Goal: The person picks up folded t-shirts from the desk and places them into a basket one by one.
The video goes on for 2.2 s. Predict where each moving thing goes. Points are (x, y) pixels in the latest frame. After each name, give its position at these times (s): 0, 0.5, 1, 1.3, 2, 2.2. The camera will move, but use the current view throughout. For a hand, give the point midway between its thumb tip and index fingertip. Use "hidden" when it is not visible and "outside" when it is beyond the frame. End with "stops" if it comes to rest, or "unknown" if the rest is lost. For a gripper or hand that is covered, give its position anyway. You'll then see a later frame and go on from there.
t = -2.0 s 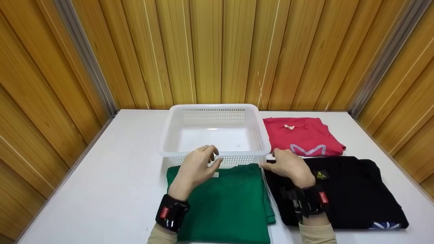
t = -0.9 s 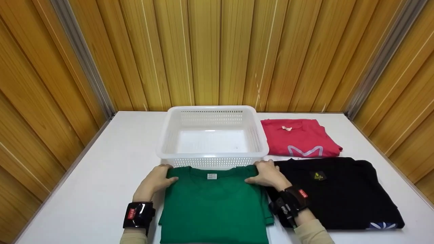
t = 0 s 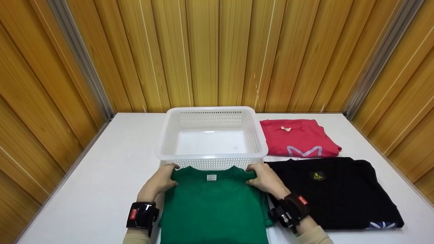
green folded t-shirt: (214, 206) (214, 205) (214, 203) (215, 201) (217, 176) (216, 170)
left hand: (182, 179) (181, 181) (180, 176) (180, 174) (176, 158) (175, 150)
right hand: (250, 181) (253, 181) (255, 178) (259, 174) (271, 155) (272, 148)

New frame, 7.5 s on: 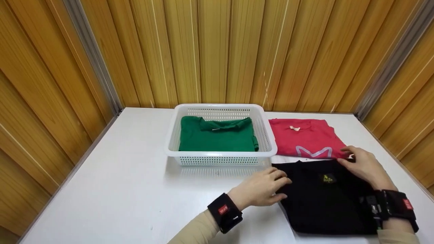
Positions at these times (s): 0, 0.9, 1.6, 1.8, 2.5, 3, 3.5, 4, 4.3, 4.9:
black folded t-shirt: (337, 197) (332, 197) (319, 206) (311, 207) (304, 208) stops
left hand: (293, 190) (304, 217) (283, 226) (273, 229) (263, 210) (261, 185) (258, 182) (257, 185) (257, 184) (259, 181)
right hand: (342, 157) (346, 178) (332, 188) (326, 190) (324, 183) (331, 179) (329, 180) (329, 182) (329, 180) (338, 176)

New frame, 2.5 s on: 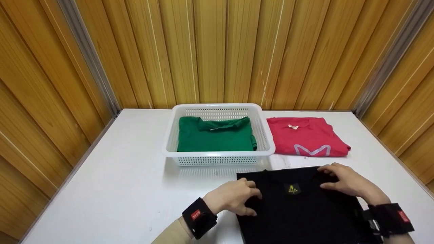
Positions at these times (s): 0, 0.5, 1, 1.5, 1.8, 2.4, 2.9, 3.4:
black folded t-shirt: (302, 207) (302, 207) (302, 207) (302, 207) (302, 206) (301, 204) (289, 196) (267, 176)
left hand: (261, 210) (259, 185) (257, 181) (255, 184) (255, 183) (257, 181) (247, 172) (225, 159)
right hand: (323, 182) (329, 177) (328, 178) (328, 180) (327, 178) (336, 174) (334, 166) (321, 156)

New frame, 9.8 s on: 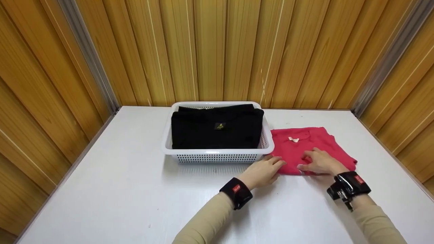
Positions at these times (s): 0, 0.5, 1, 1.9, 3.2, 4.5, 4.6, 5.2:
red folded t-shirt: (310, 151) (309, 157) (306, 168) (304, 178) (283, 202) stops
left hand: (286, 171) (282, 177) (281, 190) (288, 198) (256, 225) (245, 181) stops
right hand: (303, 166) (304, 174) (306, 188) (312, 171) (295, 199) (300, 177) (300, 178) (307, 178)

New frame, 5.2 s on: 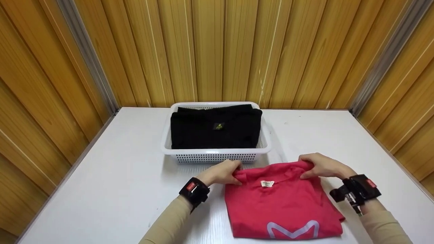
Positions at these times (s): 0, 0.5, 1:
red folded t-shirt: (281, 201) (277, 196) (269, 185)
left hand: (245, 181) (243, 174) (236, 164)
right hand: (305, 177) (308, 171) (309, 163)

